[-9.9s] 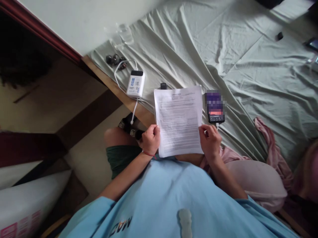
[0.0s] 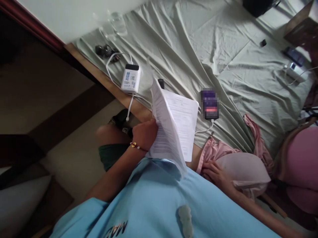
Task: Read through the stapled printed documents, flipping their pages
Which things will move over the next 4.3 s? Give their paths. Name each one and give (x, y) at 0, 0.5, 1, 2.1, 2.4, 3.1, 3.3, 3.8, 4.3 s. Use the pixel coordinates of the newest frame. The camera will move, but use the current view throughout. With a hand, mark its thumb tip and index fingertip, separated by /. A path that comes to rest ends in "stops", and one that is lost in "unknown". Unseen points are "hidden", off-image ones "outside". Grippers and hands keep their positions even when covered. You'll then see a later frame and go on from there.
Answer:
stapled white printed documents: (171, 126) (177, 125) (176, 122) (174, 126) (174, 127) (174, 128) (174, 128) (175, 128) (181, 124)
left hand: (153, 124)/(151, 126) (152, 123)/(150, 126) (152, 122)/(150, 127) (153, 123)/(151, 128) (155, 124)/(151, 131) (156, 126)/(151, 132) (157, 127)/(152, 133) (159, 130)/(157, 136) (161, 135)/(165, 133)
right hand: (205, 173)/(201, 173) (210, 148)/(204, 139) (212, 137)/(202, 131) (192, 133)/(193, 139) (193, 134)/(195, 142) (192, 135)/(194, 145) (192, 136)/(194, 145) (194, 135)/(195, 138) (198, 127)/(197, 122)

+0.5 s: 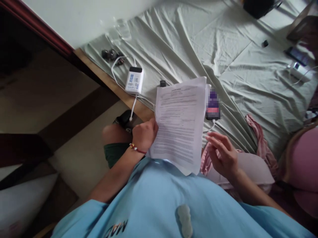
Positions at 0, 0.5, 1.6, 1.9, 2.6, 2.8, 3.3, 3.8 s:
left hand: (155, 123)/(153, 126) (154, 122)/(152, 127) (156, 123)/(154, 128) (157, 124)/(153, 131) (158, 126)/(154, 132) (159, 126)/(155, 133) (161, 130)/(159, 136) (163, 134)/(167, 133)
right hand: (211, 148)/(205, 139) (213, 137)/(204, 131) (194, 133)/(195, 139) (195, 134)/(197, 142) (194, 136)/(196, 145) (194, 136)/(196, 146) (196, 135)/(197, 139) (199, 127)/(198, 122)

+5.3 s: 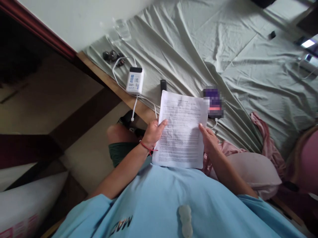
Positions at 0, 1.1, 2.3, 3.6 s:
left hand: (169, 119)/(171, 122) (170, 128)/(173, 130) (168, 136)/(171, 141) (166, 133)/(164, 141)

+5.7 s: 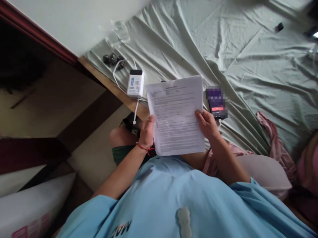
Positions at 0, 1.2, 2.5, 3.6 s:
left hand: (154, 116)/(159, 123) (160, 117)/(157, 128) stops
right hand: (196, 112)/(189, 113) (199, 113)/(201, 119) (202, 111)/(202, 117) (200, 112)/(201, 116)

